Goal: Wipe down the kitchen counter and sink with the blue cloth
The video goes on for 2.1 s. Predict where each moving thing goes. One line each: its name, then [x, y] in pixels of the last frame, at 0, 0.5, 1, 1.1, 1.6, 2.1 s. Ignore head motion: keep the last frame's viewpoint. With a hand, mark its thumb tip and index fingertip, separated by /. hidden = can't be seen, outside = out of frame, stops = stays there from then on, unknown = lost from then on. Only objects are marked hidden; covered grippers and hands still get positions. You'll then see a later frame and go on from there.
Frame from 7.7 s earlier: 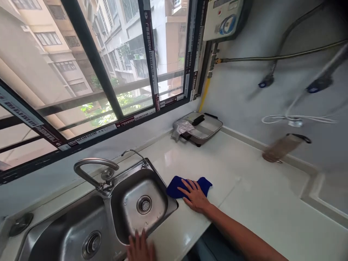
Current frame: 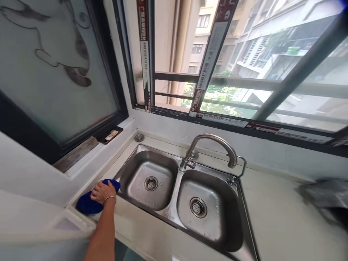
blue cloth: [96, 198] [101, 200] [107, 202] [111, 207] [173, 252] [164, 216]

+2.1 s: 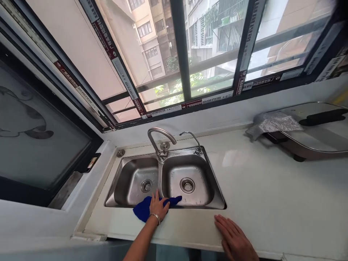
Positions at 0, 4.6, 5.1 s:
blue cloth: [152, 207] hidden [178, 156]

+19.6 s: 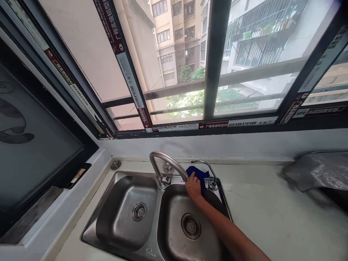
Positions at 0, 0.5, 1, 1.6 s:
blue cloth: [197, 178] [173, 184] [160, 204] [163, 257]
right hand: [189, 182]/[188, 179] [167, 194]/[167, 186] [158, 218]/[155, 210] outside

